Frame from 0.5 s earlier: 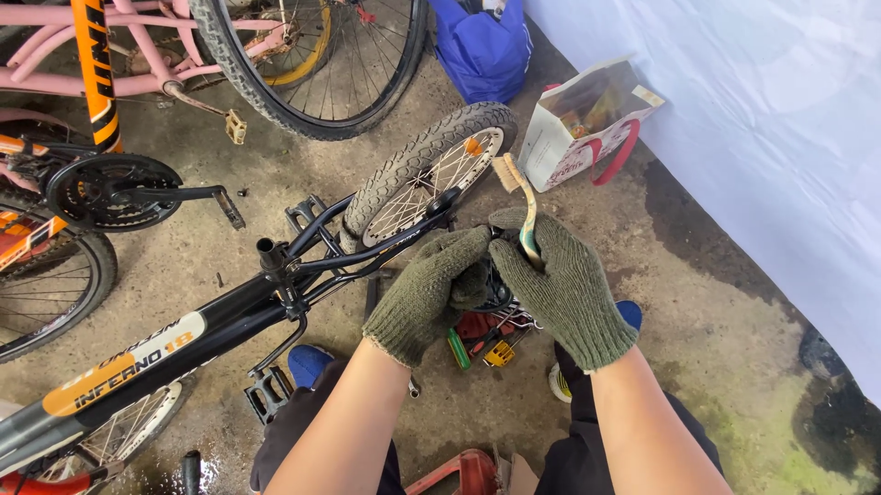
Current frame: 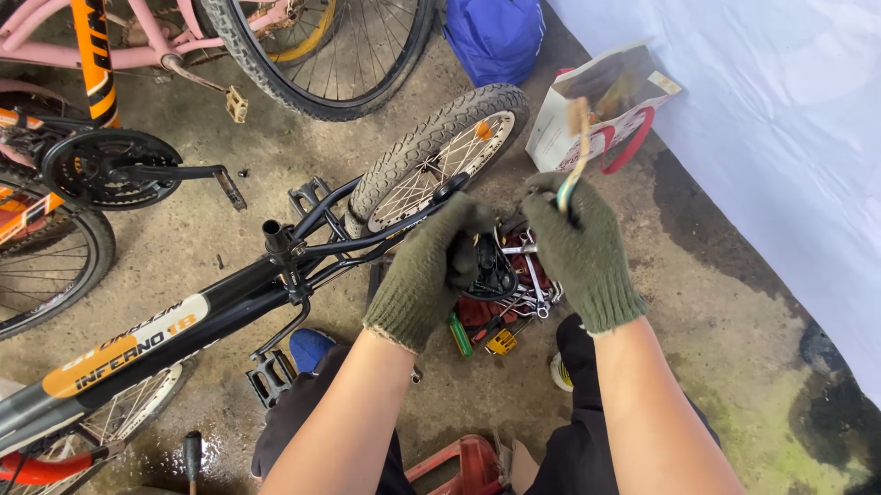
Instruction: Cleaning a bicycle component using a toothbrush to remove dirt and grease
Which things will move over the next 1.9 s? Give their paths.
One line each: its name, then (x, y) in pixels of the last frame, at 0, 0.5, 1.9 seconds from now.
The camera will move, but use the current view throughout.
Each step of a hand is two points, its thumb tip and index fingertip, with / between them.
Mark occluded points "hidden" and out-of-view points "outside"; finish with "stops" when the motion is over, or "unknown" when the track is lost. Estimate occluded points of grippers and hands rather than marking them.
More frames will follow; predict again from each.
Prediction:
worn white and teal toothbrush: (581, 155) (543, 243) hidden
small black bicycle component: (461, 245) (442, 236) hidden
left hand: (455, 195)/(472, 207) (437, 200)/(460, 191) (457, 215)/(467, 194)
right hand: (528, 198)/(528, 180) (516, 254)/(517, 259) (495, 292)/(501, 300)

